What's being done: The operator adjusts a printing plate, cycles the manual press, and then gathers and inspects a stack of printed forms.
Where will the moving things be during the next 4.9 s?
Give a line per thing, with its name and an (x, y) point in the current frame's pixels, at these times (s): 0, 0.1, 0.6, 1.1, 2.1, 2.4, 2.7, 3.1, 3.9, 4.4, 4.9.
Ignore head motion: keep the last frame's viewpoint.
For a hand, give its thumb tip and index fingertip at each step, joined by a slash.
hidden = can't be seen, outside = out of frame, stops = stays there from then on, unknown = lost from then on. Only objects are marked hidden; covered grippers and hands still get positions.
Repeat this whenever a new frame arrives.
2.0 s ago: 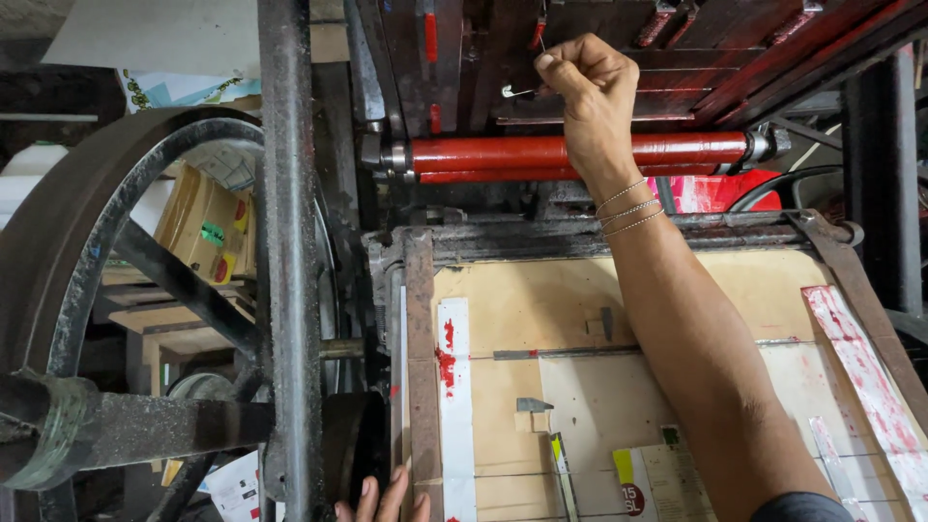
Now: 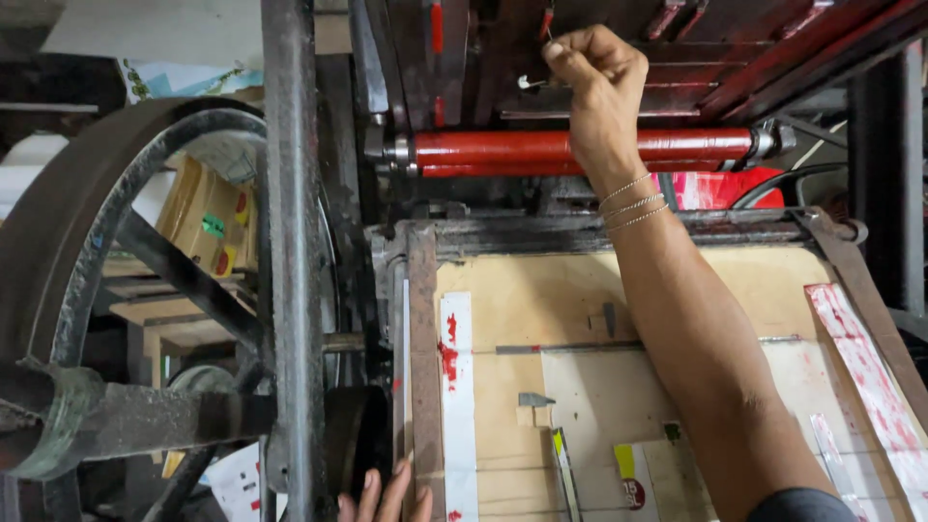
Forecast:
small thin metal pick tool: (548, 61) (546, 65) (537, 79) (463, 205) (548, 60) (551, 48) (551, 47) (550, 45) stops
right hand: (554, 49)/(552, 59) (553, 50)/(551, 58) (547, 75)/(541, 77) (485, 241)/(488, 239) (556, 48)/(553, 57) (554, 32)/(557, 51) (553, 29)/(556, 47) (551, 29)/(554, 48) (548, 32)/(548, 45) (541, 30)/(540, 45) (555, 33)/(551, 46)

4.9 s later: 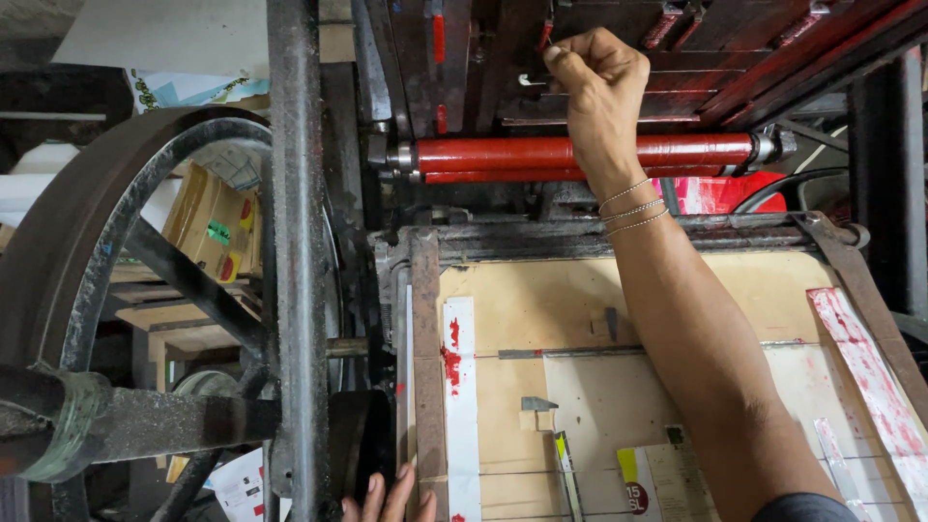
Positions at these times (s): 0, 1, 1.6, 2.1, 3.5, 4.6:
small thin metal pick tool: (550, 61) (559, 86) (683, 445) outside outside outside
gripper frame with strings and paper strips: (657, 436) (634, 439) (576, 337) (564, 177) stops
left hand: (427, 509)/(422, 492) (455, 499)/(439, 448) (399, 478)/(396, 444) outside outside outside
right hand: (561, 49)/(556, 61) (564, 92)/(569, 114) (887, 477)/(876, 468) outside outside outside

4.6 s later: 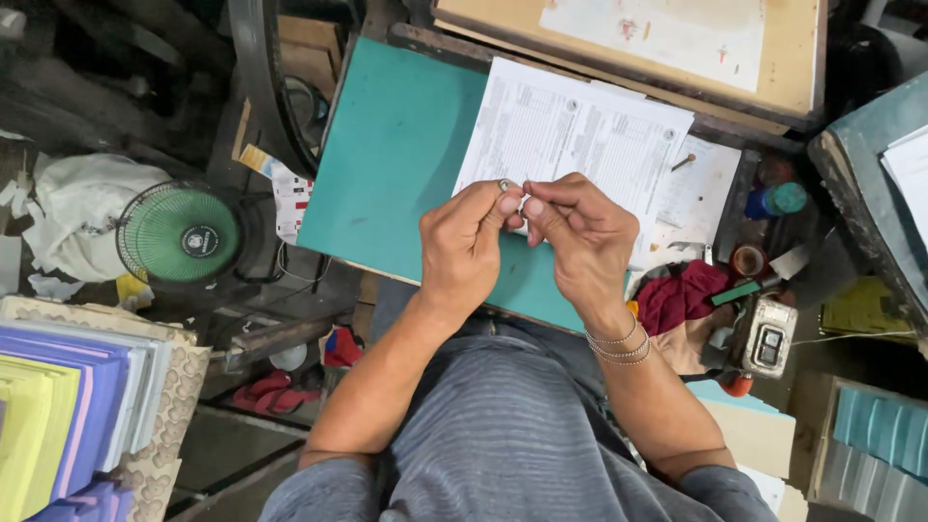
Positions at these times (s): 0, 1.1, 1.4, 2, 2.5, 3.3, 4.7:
shallow wooden drawer: hidden hidden (440, 331) (486, 352) (540, 337) (572, 301) hidden
left hand: (511, 191)/(515, 193) (407, 301)/(419, 307) (410, 315)/(420, 314) (451, 338)/(458, 333) (484, 370)/(489, 379) (547, 284)/(558, 268) (519, 265)/(528, 251)
right hand: (531, 203)/(531, 187) (608, 279)/(612, 265) (619, 293)/(631, 300) (629, 272)/(637, 254) (648, 245)/(661, 245) (654, 241)/(670, 250) unknown

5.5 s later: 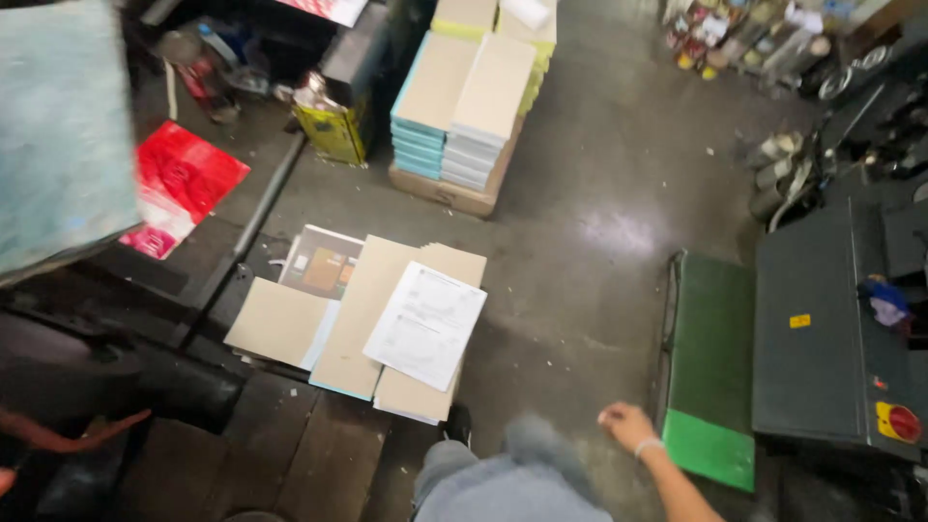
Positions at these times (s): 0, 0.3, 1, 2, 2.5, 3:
right hand: (601, 428)/(601, 423) (607, 383)/(609, 389) (532, 71)/(533, 76) outside outside outside

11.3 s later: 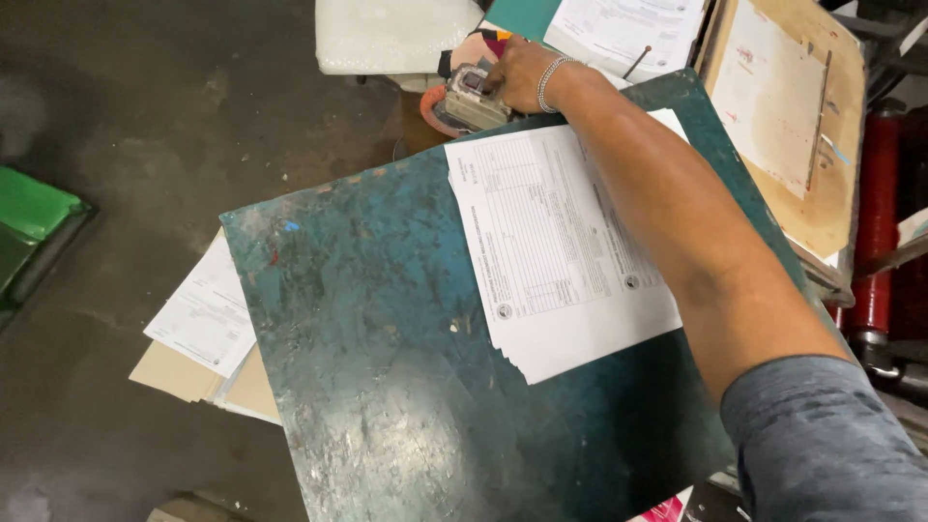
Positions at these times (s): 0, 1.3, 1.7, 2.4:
flat grey drive belt: hidden (695, 493) outside (642, 481)
right hand: (506, 93)/(484, 86) (691, 513)/(741, 474) outside/(806, 515) outside

